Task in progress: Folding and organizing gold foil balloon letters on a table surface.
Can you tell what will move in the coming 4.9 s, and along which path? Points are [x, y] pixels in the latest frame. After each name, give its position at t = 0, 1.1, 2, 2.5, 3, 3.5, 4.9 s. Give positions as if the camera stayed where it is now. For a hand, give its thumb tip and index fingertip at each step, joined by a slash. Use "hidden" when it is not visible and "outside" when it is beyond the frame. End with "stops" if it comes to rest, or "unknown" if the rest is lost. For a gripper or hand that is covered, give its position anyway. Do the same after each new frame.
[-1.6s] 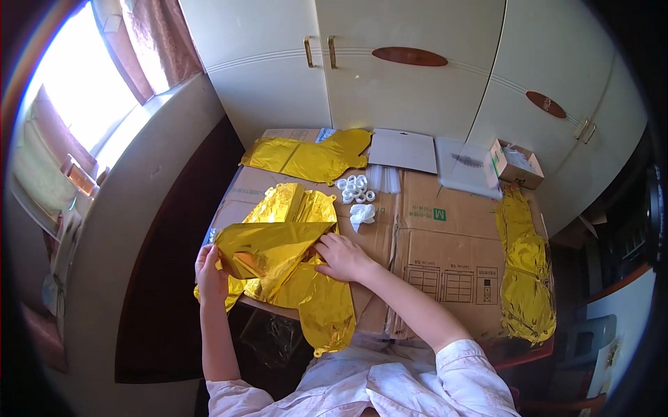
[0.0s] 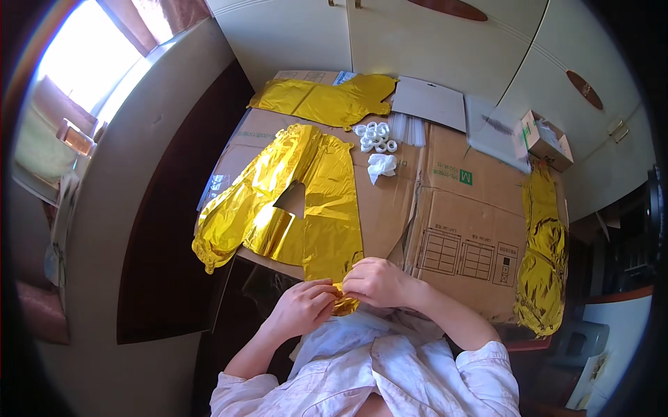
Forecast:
left hand: [334, 306]/[332, 297] [190, 199]/[194, 211] [199, 243]/[201, 255] [282, 276]/[278, 264] [332, 308]/[328, 287] [327, 296]/[325, 293] [193, 235]/[201, 237]
right hand: [352, 298]/[350, 290] [348, 284]/[348, 277] [323, 189]/[328, 157] [365, 307]/[337, 284] [357, 305]/[355, 300] [352, 296]/[348, 280] [315, 188]/[328, 168]

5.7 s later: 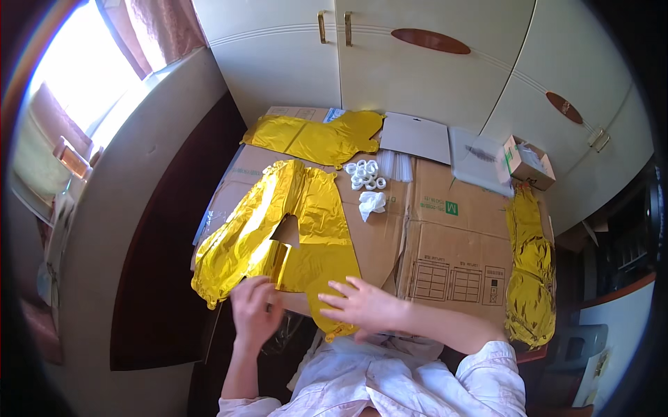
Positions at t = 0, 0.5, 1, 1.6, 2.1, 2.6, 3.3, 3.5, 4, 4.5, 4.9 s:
left hand: [276, 298]/[270, 288] [332, 331]/[329, 324] [269, 281]/[270, 284] [218, 267]/[220, 271] [224, 289]/[221, 290] [296, 297]/[297, 287] [312, 227]/[307, 228] [283, 215]/[283, 218] [230, 215]/[229, 218] [252, 222]/[251, 226] [249, 222]/[249, 227]
right hand: [346, 330]/[327, 303] [347, 320]/[351, 314] [341, 338]/[323, 306] [319, 266]/[328, 248] [317, 225]/[326, 218] [324, 226]/[325, 231] [326, 222]/[333, 231] [337, 227]/[346, 231] [345, 229]/[352, 231] [318, 202]/[332, 193] [318, 182]/[327, 162]

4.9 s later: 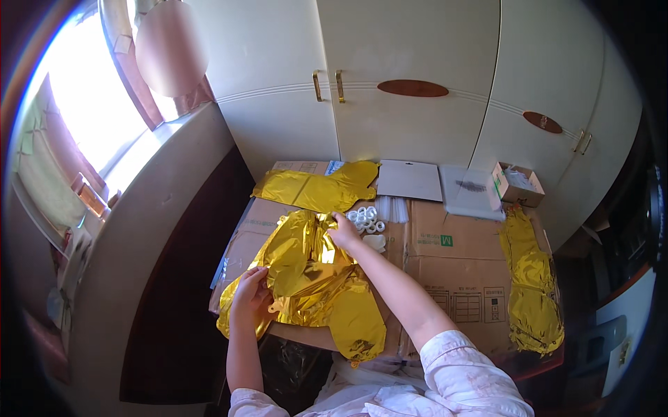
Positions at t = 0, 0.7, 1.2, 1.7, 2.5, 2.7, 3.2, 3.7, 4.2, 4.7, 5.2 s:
gold foil letter A balloon stack: [303, 279] [304, 281] [302, 281] [302, 284] [306, 278] [305, 279] [307, 289] [308, 293] [305, 285] stops
left hand: [264, 267]/[265, 272] [292, 246]/[284, 232] [276, 296]/[260, 298] [232, 311]/[226, 308] [344, 347]/[338, 346] [341, 344]/[324, 349] [294, 321]/[297, 323] [249, 307]/[248, 302] [329, 325]/[334, 310] [341, 349]/[330, 337] [338, 343]/[331, 332]
right hand: [325, 230]/[332, 211] [317, 239]/[303, 237] [320, 248]/[321, 232] [324, 258]/[323, 237] [384, 326]/[379, 308] [373, 323]/[370, 311] [368, 325]/[373, 326] [368, 322]/[369, 308] [344, 316]/[358, 308] [346, 312]/[355, 309] [359, 337]/[362, 325]

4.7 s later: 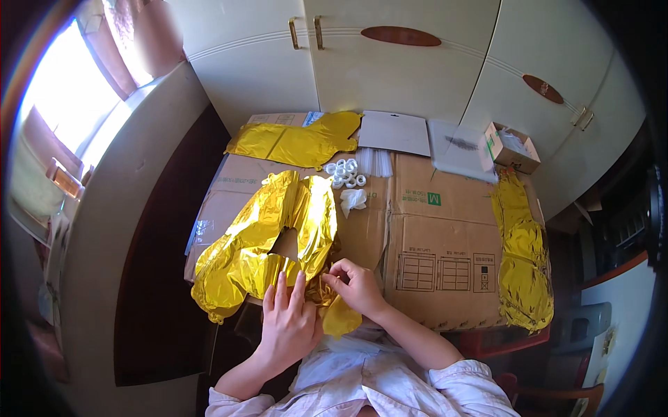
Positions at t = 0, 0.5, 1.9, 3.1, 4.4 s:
gold foil letter A balloon stack: [280, 248] [281, 249] [283, 253] [285, 257] [291, 257]
left hand: [318, 319]/[306, 305] [315, 312]/[307, 299] [329, 304]/[322, 297] [276, 271]/[275, 274] [307, 297]/[305, 293]
right hand: [323, 277]/[333, 273] [338, 304]/[341, 291] [325, 310]/[332, 308] [337, 289]/[351, 284] [330, 210]/[340, 199]

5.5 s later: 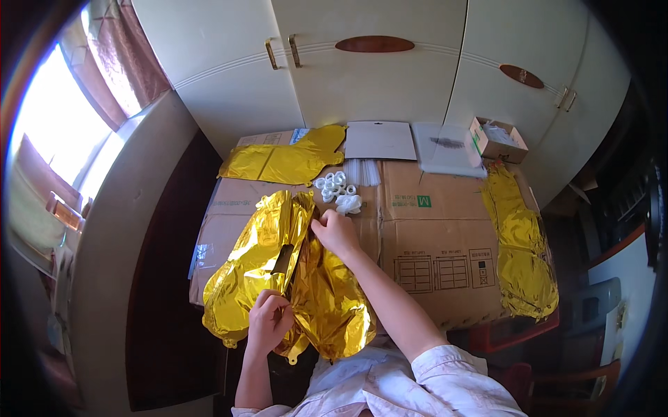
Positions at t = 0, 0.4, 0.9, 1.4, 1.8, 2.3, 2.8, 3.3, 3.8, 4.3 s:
left hand: [289, 307]/[287, 305] [293, 308]/[290, 305] [281, 309]/[279, 307] [266, 307]/[265, 306] [266, 308]/[263, 309] [269, 303]/[271, 302] [263, 296]/[264, 290] [256, 294]/[258, 286] [211, 287]/[209, 279] [261, 269]/[251, 242]
right hand: [311, 222]/[324, 221] [306, 226]/[316, 228] [313, 218]/[319, 204] [306, 208]/[315, 200] [308, 204]/[306, 195] [307, 211]/[319, 190] [310, 246]/[319, 238] [311, 248]/[321, 244] [332, 241]/[339, 239] [298, 221]/[310, 206]

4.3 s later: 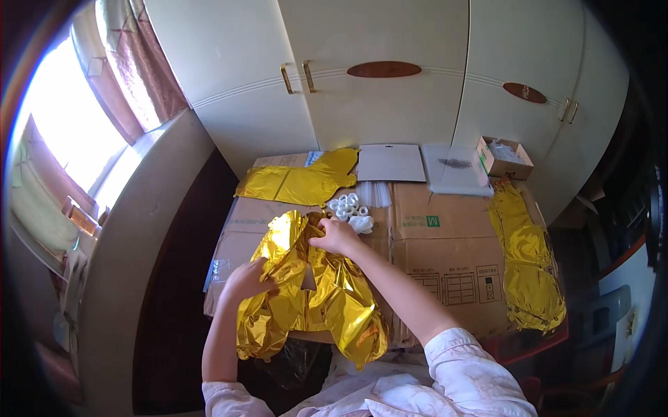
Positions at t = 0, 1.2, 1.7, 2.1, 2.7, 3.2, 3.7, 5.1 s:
gold foil letter A balloon stack: [305, 285] [294, 279] [291, 282] [292, 282] [289, 286] [294, 287] [296, 284] [290, 278]
left hand: [274, 286]/[265, 260] [251, 242]/[253, 243] [277, 234]/[271, 234] [266, 234]/[262, 244] [281, 231]/[272, 241] [264, 241]/[262, 248] [271, 243]/[269, 229] [254, 337]/[249, 338]
right hand: [310, 241]/[322, 226] [304, 227]/[309, 220] [283, 262]/[290, 234] [306, 235]/[307, 230] [284, 264]/[279, 254] [304, 245]/[302, 228] [310, 230]/[310, 215] [359, 338]/[350, 313]

